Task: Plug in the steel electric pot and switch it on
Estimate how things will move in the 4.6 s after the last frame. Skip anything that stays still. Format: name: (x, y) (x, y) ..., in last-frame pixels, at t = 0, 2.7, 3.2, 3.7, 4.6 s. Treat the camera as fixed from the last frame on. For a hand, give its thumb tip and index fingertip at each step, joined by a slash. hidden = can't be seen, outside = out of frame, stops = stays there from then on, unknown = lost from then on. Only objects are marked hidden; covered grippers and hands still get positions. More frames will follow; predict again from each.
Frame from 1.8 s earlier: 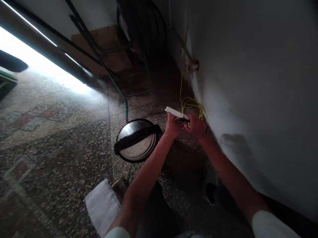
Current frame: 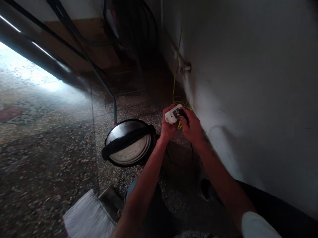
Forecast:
white power strip with yellow cable: (173, 114) (180, 144) (181, 142) stops
black plug with cord: (181, 113) (181, 148) stops
small stool covered with a pink towel: (90, 217) (88, 228) outside outside outside
left hand: (182, 119)/(173, 107) (107, 202)/(84, 204) outside outside outside
right hand: (181, 116)/(179, 108) (190, 133)/(192, 132) unknown

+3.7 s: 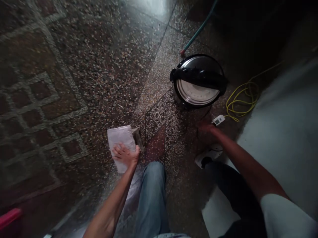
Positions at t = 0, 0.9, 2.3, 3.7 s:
small stool covered with a pink towel: (124, 147) (120, 160) (124, 155) (123, 154)
left hand: (137, 146)/(119, 143) (138, 147)/(118, 143) (135, 142)/(121, 135) (135, 142)/(121, 135)

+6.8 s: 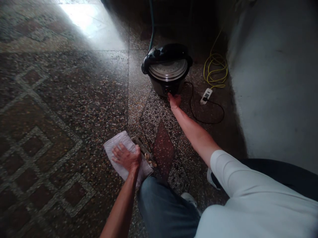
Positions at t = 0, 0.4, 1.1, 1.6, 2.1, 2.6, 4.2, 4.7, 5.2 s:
small stool covered with a pink towel: (128, 159) (128, 159) (128, 159) (128, 159) (128, 159) (128, 158) hidden (175, 162) (182, 166)
right hand: (169, 92)/(174, 93) (169, 92)/(174, 94) (170, 92)/(173, 94) (169, 92)/(173, 93) (169, 93)/(173, 94) (178, 133)/(180, 135) (174, 157)/(174, 158) (180, 150)/(180, 150) (188, 156)/(189, 156)

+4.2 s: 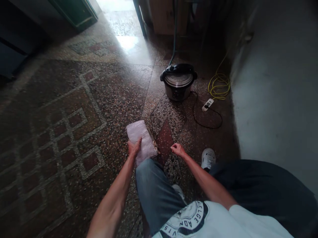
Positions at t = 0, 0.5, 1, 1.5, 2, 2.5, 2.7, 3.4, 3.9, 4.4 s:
small stool covered with a pink towel: hidden (171, 151) (177, 156) stops
right hand: (171, 147)/(171, 148) (177, 142)/(178, 143) (183, 148)/(184, 150) (183, 148)/(184, 150) (183, 148)/(184, 150) (183, 148)/(184, 150) (183, 148)/(184, 150) (183, 148)/(184, 150) (189, 140)/(188, 141) (193, 115)/(191, 112)

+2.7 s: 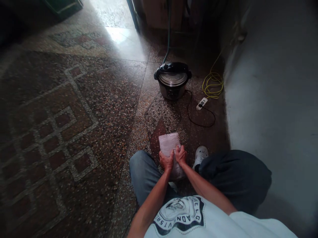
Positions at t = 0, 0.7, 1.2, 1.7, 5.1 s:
left hand: (171, 151)/(162, 151) (171, 151)/(162, 150) (171, 143)/(161, 138) (177, 139)/(172, 133) unknown
right hand: (178, 147)/(179, 149) (178, 147)/(179, 149) (184, 139)/(183, 140) (187, 114)/(186, 111) unknown

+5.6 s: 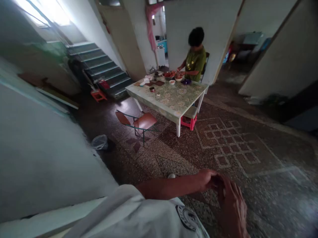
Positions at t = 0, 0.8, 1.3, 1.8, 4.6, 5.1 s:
left hand: (218, 176)/(220, 178) (165, 128)/(166, 129) (126, 124)/(128, 127) (106, 124)/(106, 125) (130, 79)/(130, 83) (137, 77)/(140, 79)
right hand: (221, 185)/(219, 176) (171, 133)/(168, 129) (160, 131)/(160, 132) (144, 121)/(145, 122) (156, 92)/(157, 92) (139, 78)/(139, 79)

